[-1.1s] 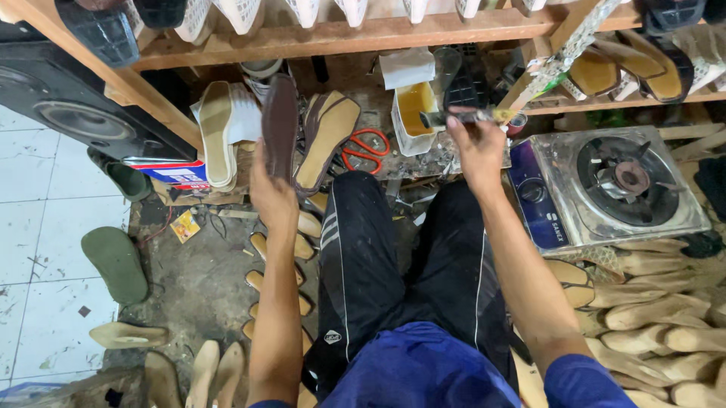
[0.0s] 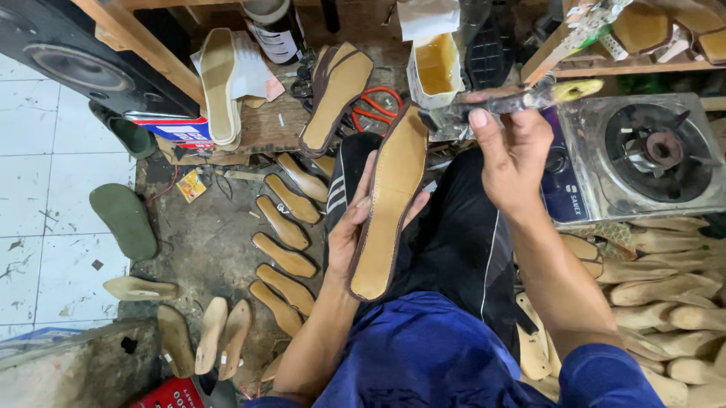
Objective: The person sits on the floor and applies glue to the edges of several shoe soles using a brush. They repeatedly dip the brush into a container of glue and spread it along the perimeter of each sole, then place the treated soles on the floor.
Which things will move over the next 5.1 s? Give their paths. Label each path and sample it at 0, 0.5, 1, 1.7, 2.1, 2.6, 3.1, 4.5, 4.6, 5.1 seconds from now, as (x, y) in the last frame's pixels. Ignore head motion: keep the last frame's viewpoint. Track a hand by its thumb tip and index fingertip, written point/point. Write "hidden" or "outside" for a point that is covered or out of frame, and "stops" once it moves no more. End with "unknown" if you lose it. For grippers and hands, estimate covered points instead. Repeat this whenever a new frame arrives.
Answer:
tan shoe sole with brown edge: (390, 202) (397, 181) (372, 170) (344, 160) (285, 163) (354, 229) (386, 209) (349, 162) (343, 165) (322, 161)
glue brush with yellow-tipped dark handle: (510, 102) (453, 187) (437, 257) (421, 247) (464, 61) (475, 60) (457, 109) (432, 194) (427, 226) (423, 270)
left hand: (366, 206)/(378, 153) (363, 171)/(393, 130) (359, 165)/(353, 122) (328, 158)/(338, 123) (288, 220)/(307, 161) (333, 215)/(356, 181) (367, 208)/(391, 158) (325, 170)/(332, 120) (319, 169)/(323, 121) (318, 176)/(289, 130)
right hand: (477, 111)/(475, 103) (423, 200)/(422, 190) (400, 259)/(402, 244) (406, 239)/(403, 229) (454, 72)/(460, 61) (462, 80)/(475, 80) (434, 128)/(428, 122) (407, 198)/(407, 191) (401, 218)/(404, 208) (388, 255)/(395, 246)

